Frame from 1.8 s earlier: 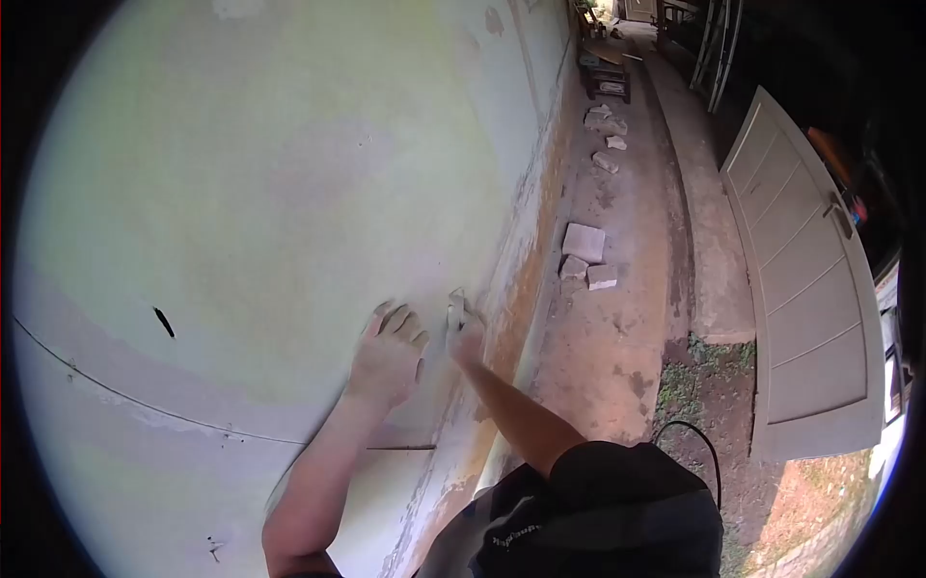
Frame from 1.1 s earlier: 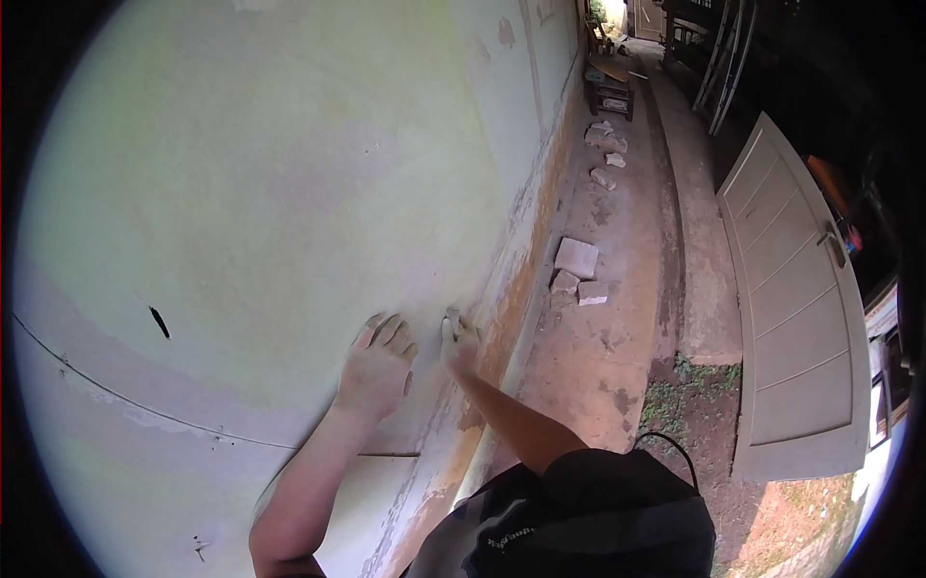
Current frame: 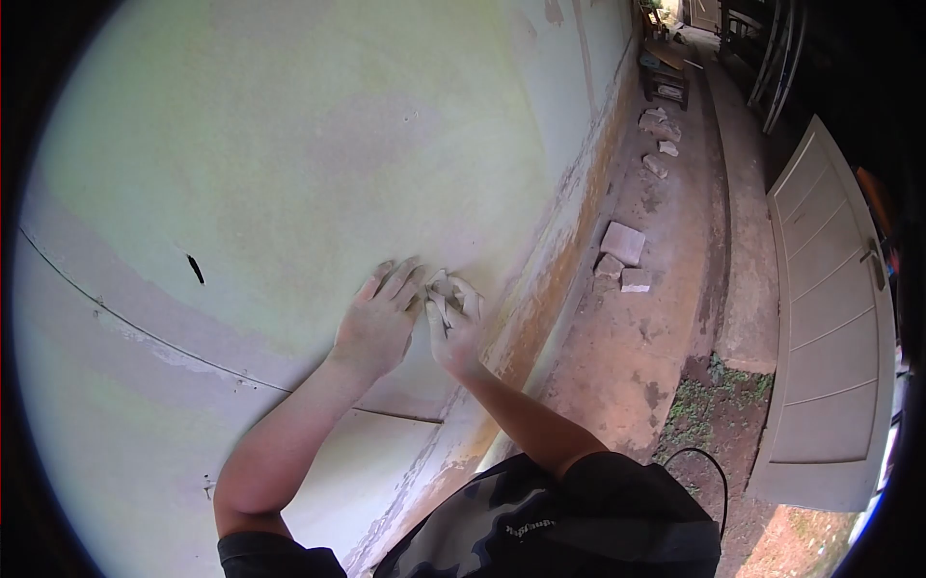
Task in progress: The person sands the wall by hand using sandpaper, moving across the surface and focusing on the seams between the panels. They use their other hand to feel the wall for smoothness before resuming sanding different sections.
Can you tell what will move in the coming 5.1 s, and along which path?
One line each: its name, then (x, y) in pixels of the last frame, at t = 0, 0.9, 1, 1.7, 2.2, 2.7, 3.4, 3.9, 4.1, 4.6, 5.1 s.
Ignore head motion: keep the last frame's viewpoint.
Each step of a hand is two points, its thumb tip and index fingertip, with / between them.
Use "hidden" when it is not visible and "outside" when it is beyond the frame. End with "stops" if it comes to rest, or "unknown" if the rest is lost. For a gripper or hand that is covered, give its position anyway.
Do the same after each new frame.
folded piece of sandpaper: (446, 289) (488, 295) (461, 298) (458, 277) (431, 350) (400, 355) (453, 361) (449, 368) (355, 370) (429, 330) (426, 338)
left hand: (406, 323)/(412, 300) (417, 309)/(420, 292) (420, 316)/(423, 299) (287, 416)/(294, 389) (301, 422)/(303, 415) (304, 444)/(303, 431) (319, 437)/(322, 414) (305, 430)/(305, 411) stops
right hand: (431, 305)/(430, 290) (481, 300)/(482, 294) (452, 309)/(453, 294) (446, 288)/(456, 265) (422, 366)/(419, 345) (389, 374)/(388, 349) (443, 372)/(446, 364) (440, 374)/(444, 359) (350, 398)/(349, 367) (417, 342)/(420, 317) (423, 349)/(421, 331)

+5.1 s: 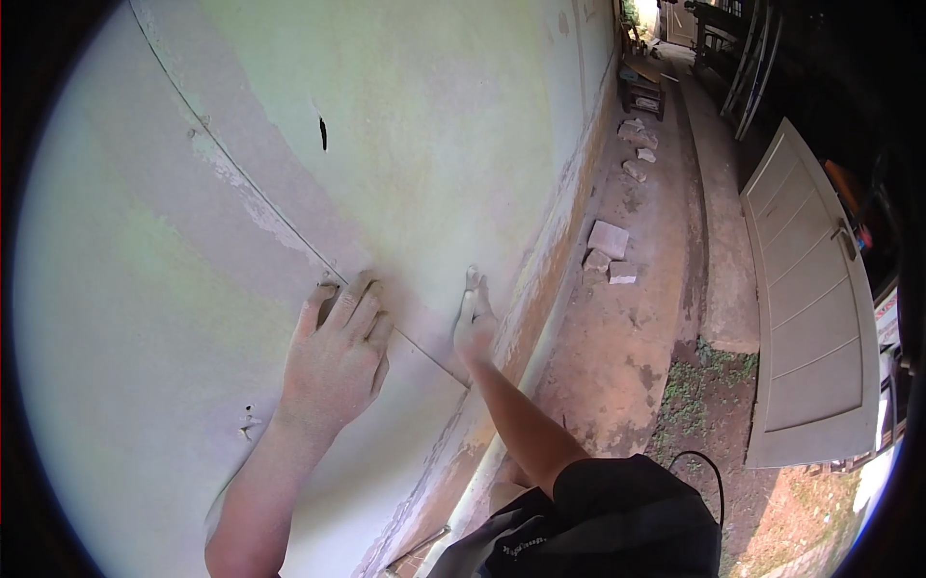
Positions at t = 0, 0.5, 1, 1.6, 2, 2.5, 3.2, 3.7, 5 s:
folded piece of sandpaper: (473, 282) (463, 295) (454, 307) (467, 287) (441, 303) (486, 259) (479, 259) (492, 271) (481, 245)
left hand: (373, 346)/(377, 322) (377, 345)/(379, 322) (383, 342)/(383, 319) (388, 346)/(388, 325) (392, 352)/(391, 330) (381, 368)/(382, 346) (390, 366)/(392, 342) (392, 367)/(394, 347) (389, 362)/(390, 338)
right hand: (472, 290)/(466, 277) (457, 307)/(456, 286) (443, 323)/(442, 301) (460, 304)/(461, 281) (434, 325)/(433, 299) (481, 263)/(481, 248) (473, 278)/(477, 263) (486, 285)/(486, 275) (465, 247)/(472, 224)

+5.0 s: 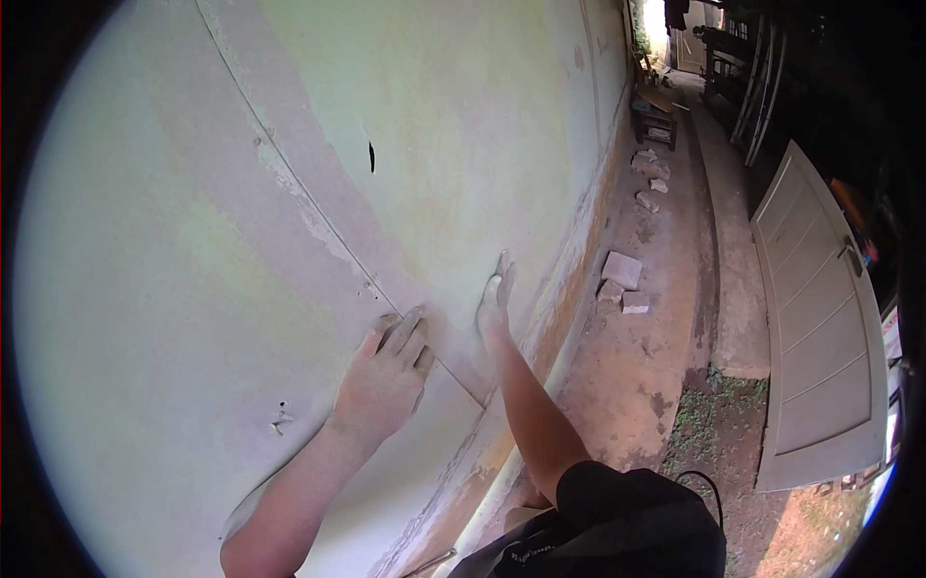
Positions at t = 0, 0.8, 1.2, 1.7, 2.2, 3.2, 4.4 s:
folded piece of sandpaper: (502, 272) (477, 283) (506, 261) (496, 280) (473, 315) (503, 270) (449, 310)
left hand: (417, 374)/(418, 352) (420, 374)/(422, 351) (420, 377)/(423, 354) (421, 372)/(424, 351) (423, 365)/(425, 344) (413, 339)/(420, 309) (403, 322)/(414, 269)
right hand: (487, 274)/(494, 253) (463, 298)/(472, 270) (494, 260)/(502, 239) (485, 284)/(497, 267) (451, 331)/(463, 299) (492, 274)/(501, 256) (438, 334)/(437, 295)

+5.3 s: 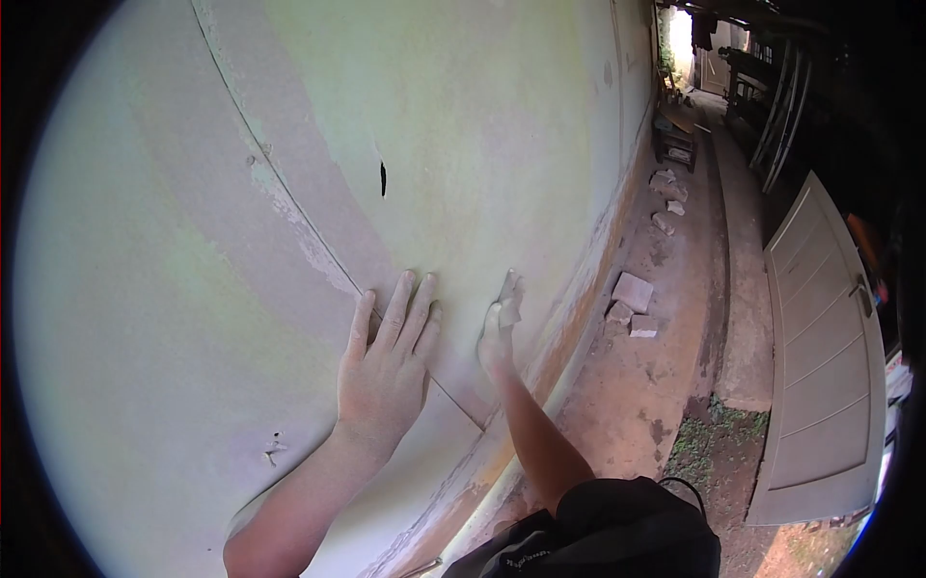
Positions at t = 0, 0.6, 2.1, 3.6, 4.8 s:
folded piece of sandpaper: (509, 296) (509, 297) (487, 280) (468, 335) (468, 319)
left hand: (416, 355)/(431, 313) (418, 364)/(431, 326) (395, 353)/(415, 308) unknown
right hand: (494, 302)/(508, 274) (505, 300)/(516, 277) (462, 292)/(483, 256) (454, 360)/(454, 328) (451, 342)/(445, 315)

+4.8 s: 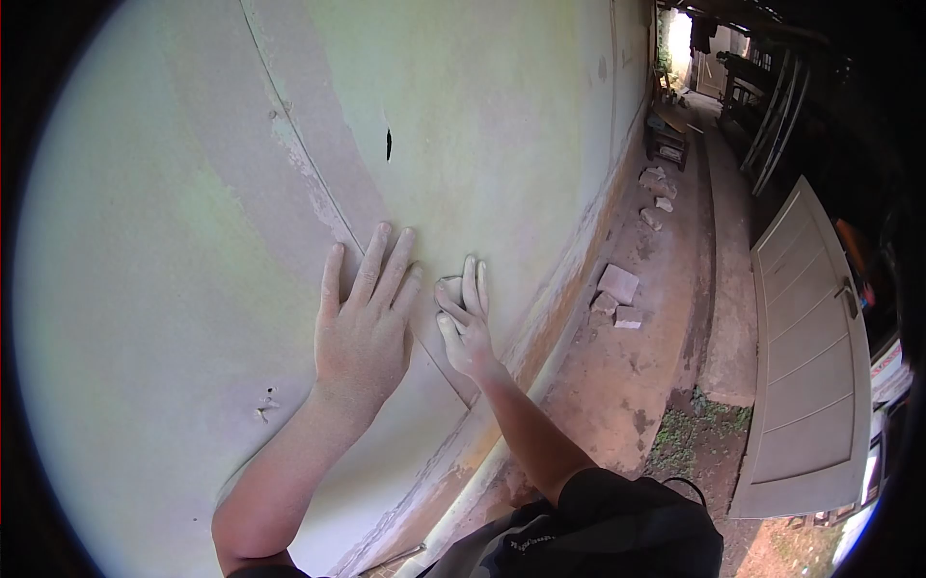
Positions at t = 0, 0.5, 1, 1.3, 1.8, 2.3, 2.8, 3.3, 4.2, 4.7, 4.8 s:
folded piece of sandpaper: (457, 290) (448, 281) (462, 299) (476, 330) (471, 309) (465, 306) (472, 298) (467, 287) (436, 286) (486, 263) (451, 279)
left hand: (394, 316)/(411, 271) (392, 319)/(412, 276) (386, 316)/(406, 276) (388, 319)/(407, 282) (382, 315)/(408, 272) (387, 317)/(409, 271) (403, 318)/(414, 271) (392, 382)/(372, 336) (414, 393)/(342, 347) (421, 390)/(334, 354) (419, 386)/(334, 354)
right hand: (441, 313)/(435, 286) (435, 308)/(425, 282) (445, 325)/(437, 302) (458, 350)/(453, 328) (455, 331)/(453, 300) (442, 327)/(448, 287) (450, 304)/(462, 271) (446, 307)/(448, 276) (431, 314)/(424, 287) (471, 283)/(466, 262) (439, 306)/(433, 280)

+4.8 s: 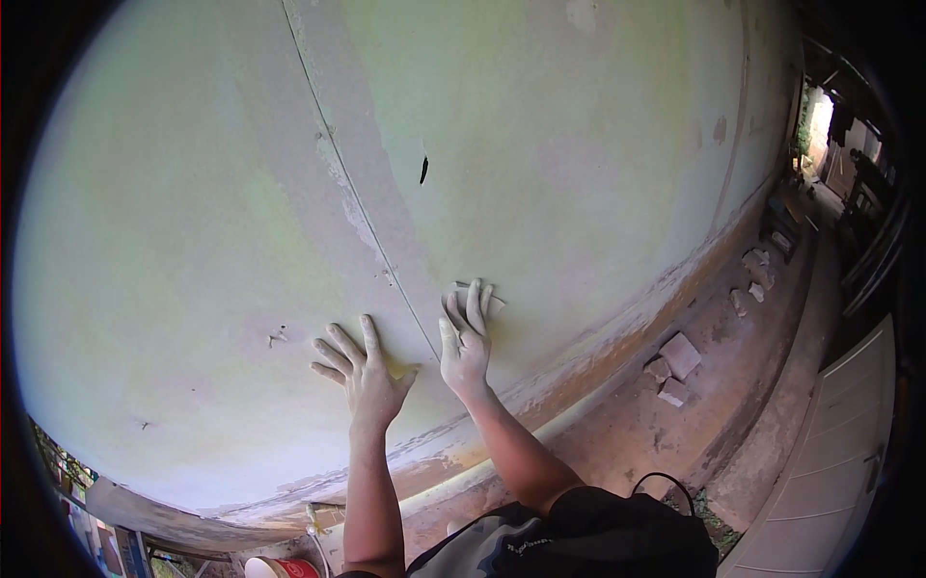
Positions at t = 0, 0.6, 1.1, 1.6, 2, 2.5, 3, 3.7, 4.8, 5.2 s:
folded piece of sandpaper: (476, 296) (483, 309) (482, 298) (536, 306) (556, 321) (476, 257) (484, 264) (443, 156) (429, 147) (421, 133)
left hand: (416, 373)/(355, 319) (412, 372)/(355, 319) (410, 373)/(356, 319) (408, 375)/(357, 318) (406, 375)/(356, 320) (412, 371)/(372, 320) (430, 372)/(383, 324) (437, 357)/(371, 311) unknown
right hand: (456, 315)/(461, 291) (456, 327)/(460, 307) (470, 314)/(481, 293) (516, 312)/(524, 294) (542, 323)/(550, 308) (436, 277)/(440, 249) (453, 289)/(451, 264) (427, 191)/(389, 159) (450, 165)/(402, 177) (435, 172)/(386, 161)

